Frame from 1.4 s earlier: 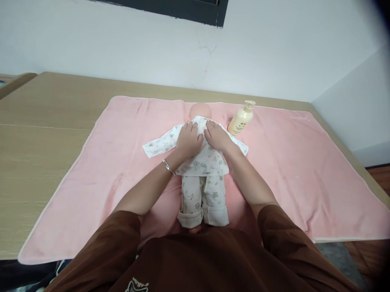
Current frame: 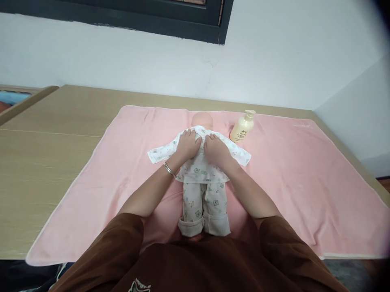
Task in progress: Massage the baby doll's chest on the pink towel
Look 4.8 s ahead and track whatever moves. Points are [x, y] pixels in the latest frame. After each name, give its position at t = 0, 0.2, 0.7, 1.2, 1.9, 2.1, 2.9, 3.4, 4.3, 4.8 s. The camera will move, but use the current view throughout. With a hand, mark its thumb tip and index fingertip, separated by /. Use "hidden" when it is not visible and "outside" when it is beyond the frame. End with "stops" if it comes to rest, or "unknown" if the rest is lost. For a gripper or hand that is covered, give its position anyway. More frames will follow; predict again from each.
left hand: [199, 138]/[195, 132] [200, 139]/[195, 131] [201, 142]/[194, 133] [197, 138]/[196, 134] [204, 147]/[205, 138] [203, 145]/[206, 141] [198, 139]/[196, 133] [201, 140]/[196, 130] [199, 140]/[197, 133] [200, 143]/[201, 139]
right hand: [206, 143]/[206, 137] [206, 138]/[209, 129] [206, 138]/[207, 129] [205, 149]/[207, 145] [207, 138]/[211, 133] [207, 137]/[210, 131] [209, 142]/[208, 143] [208, 135]/[209, 132] [207, 143]/[208, 134] [207, 141]/[210, 132]

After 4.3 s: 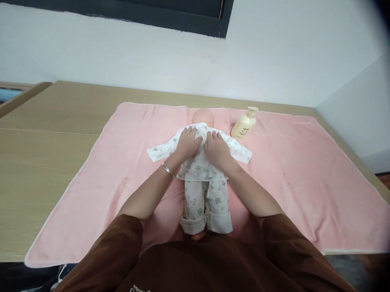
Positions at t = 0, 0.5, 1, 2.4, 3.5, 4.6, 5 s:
left hand: [199, 138]/[198, 131] [200, 141]/[202, 137] [199, 136]/[199, 129] [201, 140]/[199, 130] [200, 139]/[196, 129] [202, 145]/[199, 132] [201, 146]/[197, 134]

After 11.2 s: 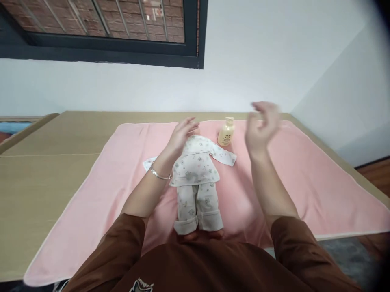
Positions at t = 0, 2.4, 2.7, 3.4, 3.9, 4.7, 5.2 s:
left hand: [193, 121]/[195, 115] [169, 136]/[202, 132] unknown

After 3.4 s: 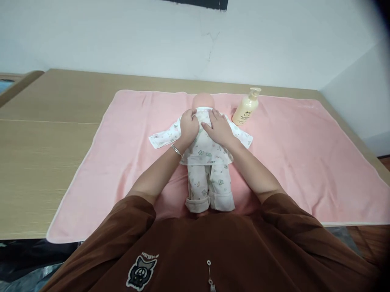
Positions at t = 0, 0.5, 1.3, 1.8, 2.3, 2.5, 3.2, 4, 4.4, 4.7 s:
left hand: [195, 116]/[199, 113] [187, 106]/[196, 112] [196, 121]/[198, 113] [204, 124]/[200, 115] [203, 123]/[198, 114] [203, 124]/[202, 116] [201, 122]/[200, 114] [200, 121]/[198, 115] [205, 125]/[204, 119] [206, 128]/[201, 117]
right hand: [201, 126]/[205, 113] [203, 126]/[207, 114] [202, 127]/[199, 114] [208, 121]/[207, 116] [208, 123]/[208, 118] [208, 122]/[210, 114] [206, 121]/[209, 113] [210, 126]/[208, 125] [210, 124]/[209, 118] [212, 123]/[209, 122]

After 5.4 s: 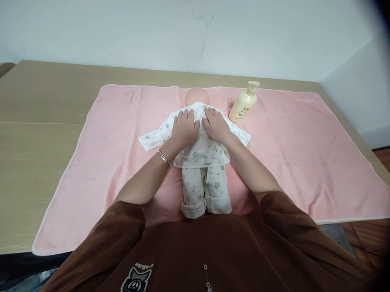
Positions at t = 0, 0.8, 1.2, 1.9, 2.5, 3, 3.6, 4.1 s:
left hand: [197, 121]/[193, 112] [200, 122]/[196, 111] [199, 123]/[193, 112] [197, 126]/[198, 122] [196, 123]/[199, 117] [192, 119]/[195, 112] [194, 120]/[192, 112] [193, 119]/[189, 111]
right hand: [204, 118]/[205, 109] [204, 118]/[203, 108] [203, 120]/[199, 110] [202, 123]/[202, 111] [203, 121]/[204, 109] [201, 122]/[200, 110] [202, 123]/[203, 114] [201, 125]/[198, 115]

